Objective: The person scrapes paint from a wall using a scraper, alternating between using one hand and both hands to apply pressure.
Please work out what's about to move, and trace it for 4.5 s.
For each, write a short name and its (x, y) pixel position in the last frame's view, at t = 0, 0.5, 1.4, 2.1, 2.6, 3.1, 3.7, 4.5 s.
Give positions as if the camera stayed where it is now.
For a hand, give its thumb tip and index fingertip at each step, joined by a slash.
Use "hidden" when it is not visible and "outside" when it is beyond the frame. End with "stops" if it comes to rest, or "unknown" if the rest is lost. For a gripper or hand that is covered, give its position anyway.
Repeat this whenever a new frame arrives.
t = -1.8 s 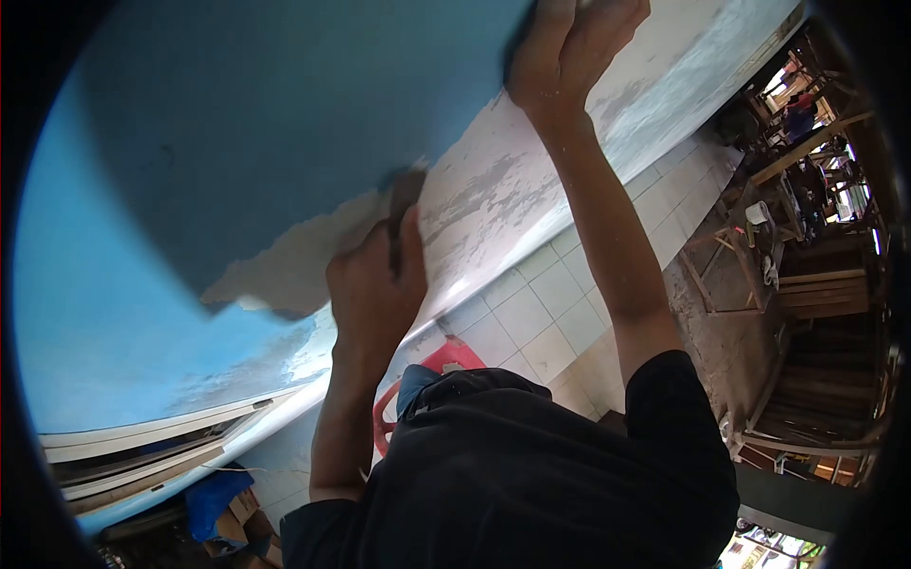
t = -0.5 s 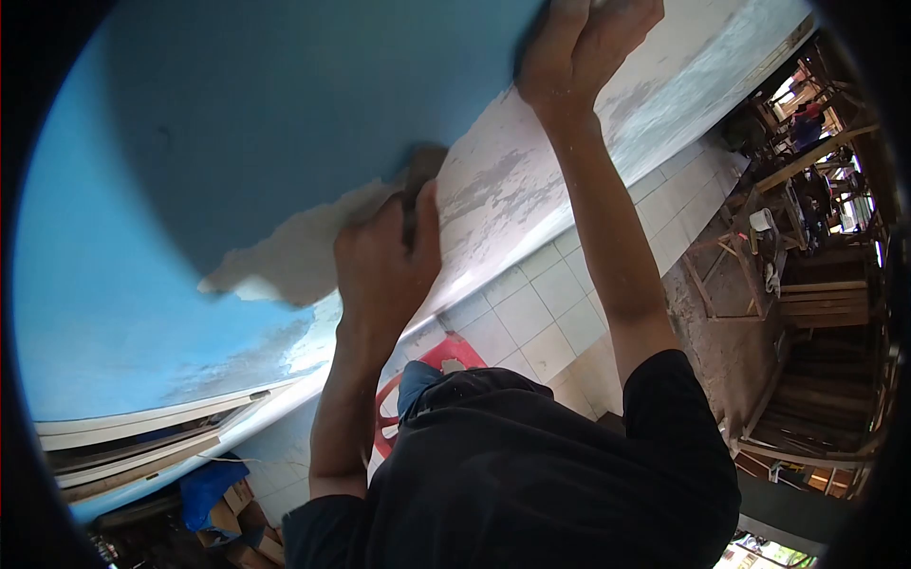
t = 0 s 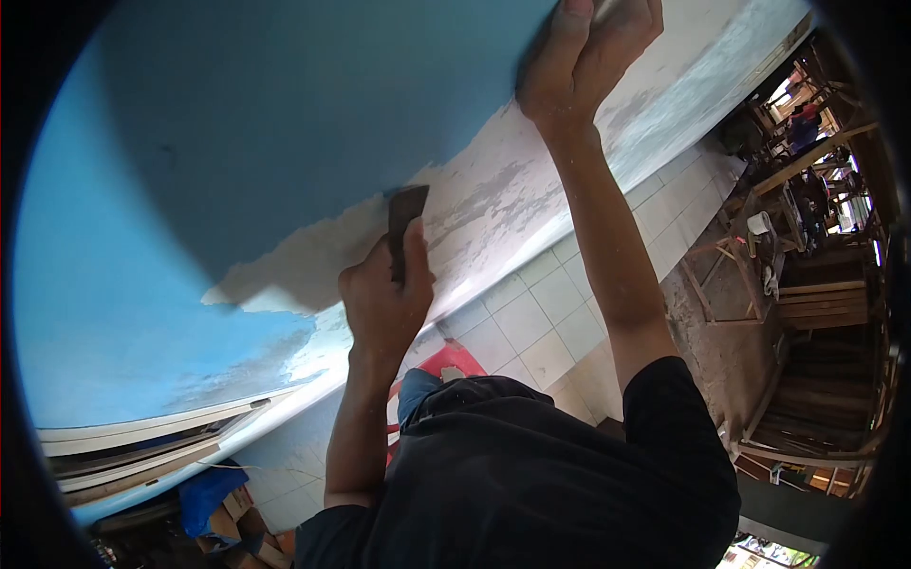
dark metal paint scraper: (399, 240) (410, 233) (392, 230) (416, 209) (394, 241) (416, 217) (418, 208) (439, 183)
left hand: (423, 225)/(421, 245) (435, 208)/(442, 226) (425, 209)/(421, 244) (453, 188)/(441, 217) (435, 209)/(420, 241) (460, 191)/(441, 222) (463, 181)/(446, 208) (475, 172)/(455, 205)
right hand: outside outside (579, 4)/outside (586, 19)/outside (591, 19)/outside (596, 24)/outside stops

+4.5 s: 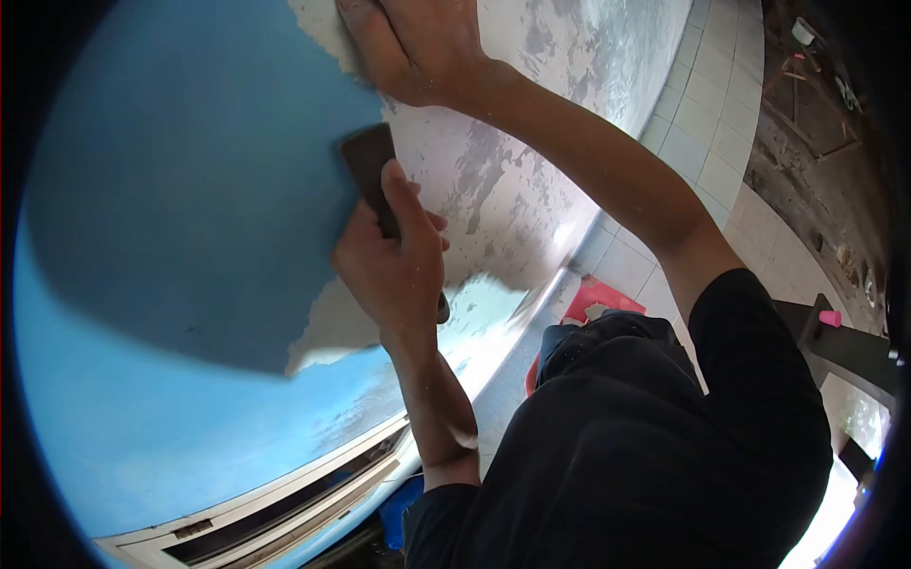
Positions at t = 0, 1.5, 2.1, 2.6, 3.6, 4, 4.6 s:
dark metal paint scraper: (382, 208) (375, 250) (376, 235) (373, 226) (377, 314) (368, 305) (361, 296)
left hand: (397, 181)/(418, 208) (387, 215)/(408, 237) (391, 198)/(412, 227) (388, 182)/(409, 216) (386, 279)/(407, 295) (376, 270)/(400, 286) (369, 257)/(394, 282)

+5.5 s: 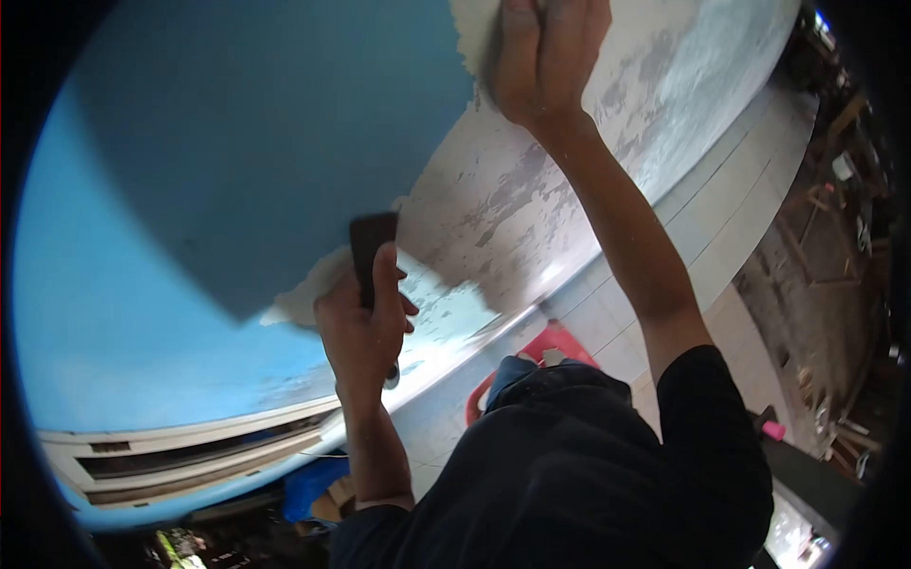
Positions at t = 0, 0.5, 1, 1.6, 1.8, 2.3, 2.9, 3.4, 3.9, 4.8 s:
dark metal paint scraper: (367, 279) (378, 278) (386, 255) (398, 237) (389, 262) (406, 232) (414, 224) (414, 219) (400, 238) (414, 215)
left hand: (393, 249)/(402, 281) (399, 251)/(407, 279) (400, 239)/(408, 268) (409, 223)/(420, 257) (407, 233)/(422, 262) (424, 210)/(431, 239) (428, 204)/(432, 242) (425, 209)/(427, 241) (418, 214)/(423, 251) (434, 189)/(434, 222)
right hand: outside outside outside (498, 11)/outside (500, 8)/outside (499, 10)/outside (504, 9)/outside (500, 11)/outside (525, 0)/outside (507, 13)/outside

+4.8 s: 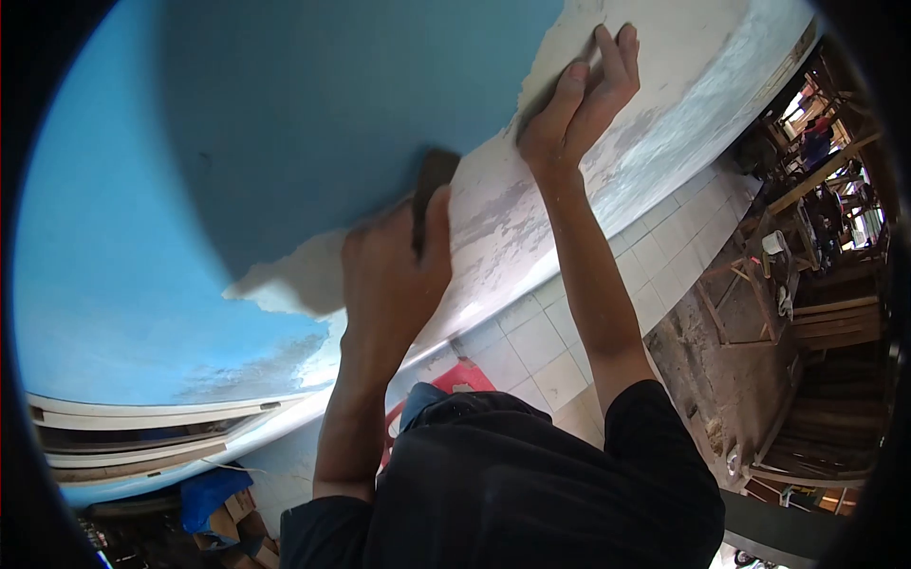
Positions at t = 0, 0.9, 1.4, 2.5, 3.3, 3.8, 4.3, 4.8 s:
dark metal paint scraper: (423, 213) (434, 208) (435, 201) (345, 359) (349, 275) (362, 261) (358, 274) (372, 259)
left hand: (454, 193)/(435, 225) (458, 192)/(440, 231) (449, 197)/(434, 229) (353, 349)/(366, 347) (379, 244)/(378, 277) (391, 228)/(390, 262) (390, 234)/(384, 267) (409, 217)/(395, 250)
right hand: (573, 70)/(604, 30) (572, 71)/(604, 33) (568, 71)/(602, 33) (536, 432)/(542, 429) (407, 265)/(505, 193) (409, 264)/(499, 192) unknown

